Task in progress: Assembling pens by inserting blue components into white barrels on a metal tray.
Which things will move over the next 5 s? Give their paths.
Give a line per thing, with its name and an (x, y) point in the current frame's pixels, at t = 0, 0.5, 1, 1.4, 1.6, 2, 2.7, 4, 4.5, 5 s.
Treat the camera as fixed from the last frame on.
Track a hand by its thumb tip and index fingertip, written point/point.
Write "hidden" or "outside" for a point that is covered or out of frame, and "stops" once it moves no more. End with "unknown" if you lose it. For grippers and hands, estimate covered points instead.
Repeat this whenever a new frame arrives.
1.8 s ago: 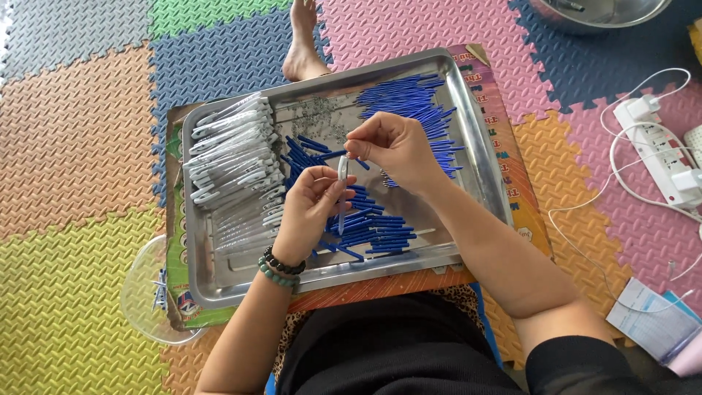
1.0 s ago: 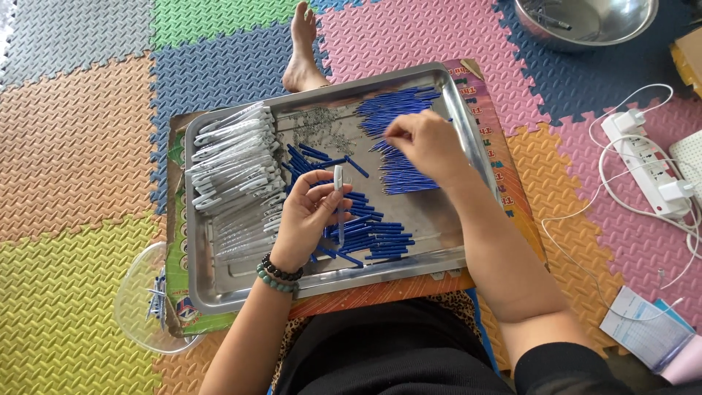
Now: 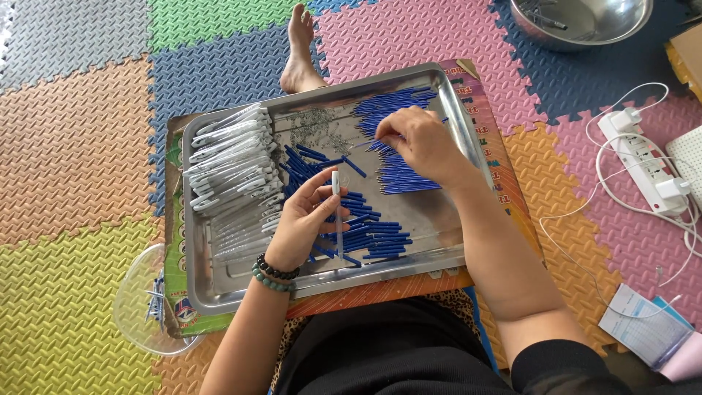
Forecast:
white and clear pen barrel: (338, 212) (337, 216) (342, 220) (336, 209) (337, 209) (337, 213) (344, 216) (340, 216) (313, 205) (308, 202)
thin blue ink refill: (406, 134) (369, 152) (351, 176) hidden hidden hidden hidden hidden hidden hidden
short blue pen plunger: (354, 167) (354, 167) (348, 167) (344, 166) (345, 153) (342, 166) (351, 165) (344, 174) hidden hidden
left hand: (337, 197)/(333, 166) (338, 203)/(338, 172) (342, 206)/(344, 176) (329, 193)/(322, 157) (329, 193)/(323, 159) (333, 196)/(330, 164) (343, 205)/(345, 177) (337, 199)/(343, 179) (303, 181)/(308, 165) (297, 180)/(299, 162)
right hand: (381, 139)/(379, 140) (368, 148)/(365, 148) (353, 169)/(342, 171) (354, 169)/(360, 162) (354, 156)/(353, 154) (351, 153)/(346, 156) (354, 150)/(352, 143) (341, 170)/(339, 171) (350, 147)/(349, 142) (346, 148)/(351, 148)

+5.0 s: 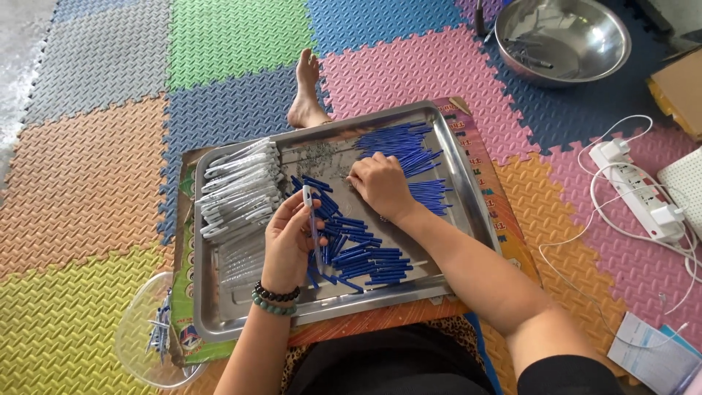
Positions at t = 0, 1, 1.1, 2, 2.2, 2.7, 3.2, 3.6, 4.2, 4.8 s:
white and clear pen barrel: (314, 228) (251, 238) (186, 245) hidden hidden hidden hidden hidden hidden hidden
white and clear pen barrel: hidden hidden hidden hidden hidden (266, 281) (290, 263) (335, 234) (333, 243) (326, 236)
left hand: (304, 207)/(306, 191) (237, 223)/(238, 206) (173, 234)/(169, 223) (311, 304)/(305, 267) (290, 294)/(292, 278) (277, 287)/(275, 276) (308, 252)/(304, 240) (339, 212)/(336, 191) (343, 222)/(341, 204) (317, 209)/(319, 186)
right hand: (350, 178)/(354, 178) (364, 181)/(355, 166) (365, 181)/(357, 164) (367, 178)/(357, 169) (364, 178)/(355, 168) (363, 172)/(360, 166) (363, 170)/(362, 164) (345, 189)/(344, 187) (346, 203)/(340, 195) (410, 177)/(407, 173)

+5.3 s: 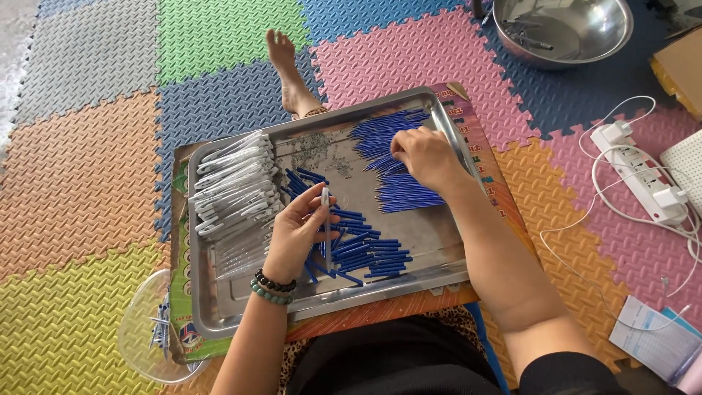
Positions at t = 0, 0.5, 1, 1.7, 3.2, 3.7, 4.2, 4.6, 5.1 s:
white and clear pen barrel: (327, 229) (331, 233) (335, 242) (323, 225) (341, 236) (339, 231) (338, 222) (332, 224) (332, 223)
thin blue ink refill: (401, 160) (358, 179) (351, 182) hidden hidden hidden hidden hidden hidden
left hand: (324, 207)/(321, 184) (331, 212)/(331, 188) (339, 222)/(339, 197) (317, 205)/(311, 178) (341, 224)/(343, 197) (339, 216)/(341, 198) (342, 224)/(342, 199) stops
right hand: (394, 154)/(398, 153) (356, 179)/(352, 177) (344, 195)/(344, 197) (348, 223)/(352, 215) (344, 178)/(349, 168) (343, 182)/(348, 172) (350, 171)/(354, 168) (348, 178)/(350, 180) (347, 183)/(348, 186)

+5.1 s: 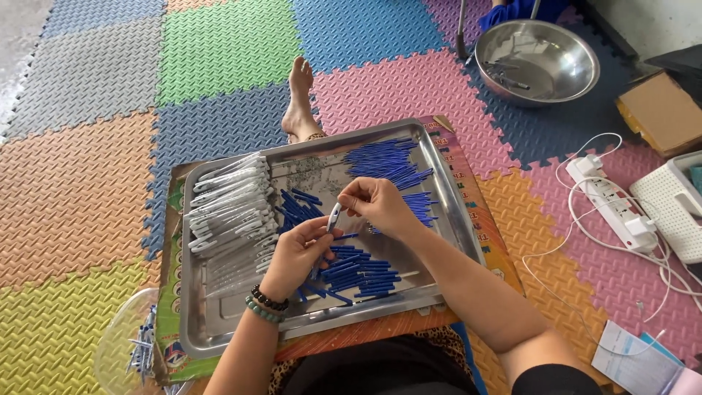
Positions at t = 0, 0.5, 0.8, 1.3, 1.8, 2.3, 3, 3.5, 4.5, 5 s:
white and clear pen barrel: (325, 237) (310, 231) (112, 268) hidden hidden hidden hidden hidden hidden hidden
short blue pen plunger: (340, 203) (315, 197) (110, 235) hidden hidden hidden hidden hidden hidden hidden
white and clear pen barrel: hidden hidden hidden hidden hidden hidden (260, 281) (326, 245) (334, 246) (336, 250)
left hand: (330, 239)/(332, 217) (312, 230)/(312, 213) (123, 272)/(108, 254) (130, 303)/(119, 289) (288, 301)/(293, 291) (278, 280)/(280, 268) (273, 290)/(272, 273) (324, 217)/(324, 201) (335, 224)/(334, 211) (335, 229)/(337, 214)
right hand: (341, 199)/(341, 201) (337, 212)/(336, 211) (330, 226)/(323, 220) (345, 202)/(343, 198) (337, 197)/(341, 191) (339, 206)/(335, 201) (335, 206)/(333, 195) (340, 188)/(340, 182) (334, 202)/(338, 195) (336, 212)/(337, 209)

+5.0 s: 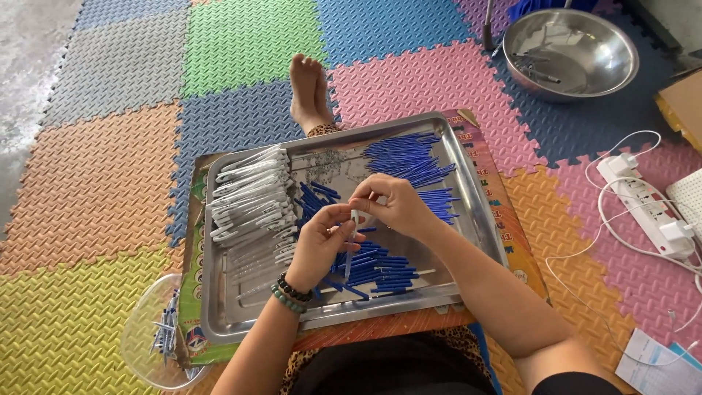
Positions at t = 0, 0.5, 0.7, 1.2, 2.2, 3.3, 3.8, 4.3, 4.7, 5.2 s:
white and clear pen barrel: (350, 245) (347, 242) (340, 235) (336, 237) (346, 252) (337, 237) (344, 242) stops
thin blue ink refill: hidden hidden hidden (400, 175) (360, 206) hidden hidden hidden hidden hidden
short blue pen plunger: hidden hidden hidden hidden hidden (352, 195) (359, 179) (352, 188) stops
left hand: (350, 223)/(352, 208) (344, 218)/(346, 197) (331, 209)/(334, 190) (330, 212)/(334, 191) (348, 230)/(355, 206) (328, 215)/(330, 190) (340, 221)/(343, 201) (344, 223)/(348, 207) (342, 222)/(348, 213) (341, 222)/(347, 214)
right hand: (351, 206)/(352, 204) (356, 207)/(351, 204) (393, 186)/(393, 183) (401, 177)/(398, 174) (358, 191)/(347, 182) (360, 202)/(356, 194) (360, 193)/(353, 159) (350, 201)/(346, 173) stops

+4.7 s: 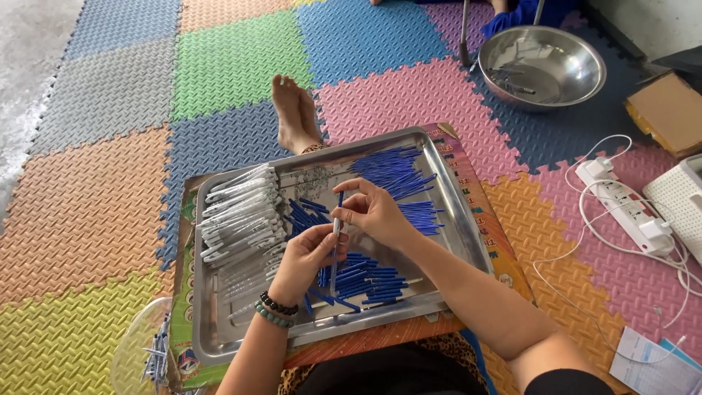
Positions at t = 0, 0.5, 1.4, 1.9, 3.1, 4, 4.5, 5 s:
white and clear pen barrel: (335, 256) (333, 256) (337, 234) (338, 231) hidden hidden hidden hidden
short blue pen plunger: (340, 203) (339, 205) (355, 187) (350, 192) hidden hidden hidden hidden
white and clear pen barrel: hidden hidden hidden hidden hidden (268, 291) (265, 288) (309, 250)
left hand: (332, 235)/(337, 226) (330, 235)/(337, 227) (336, 242)/(338, 223) (335, 245)/(339, 227) (268, 253)/(265, 234) (281, 298)/(282, 279) (278, 291)/(279, 283) (305, 238)/(305, 218)
right hand: (336, 214)/(336, 190) (335, 212)/(333, 192) (347, 192)/(351, 173) (352, 187)/(347, 184) (361, 188)/(356, 179) (357, 209)/(356, 206) (357, 208)/(360, 206) (354, 211)/(347, 205)

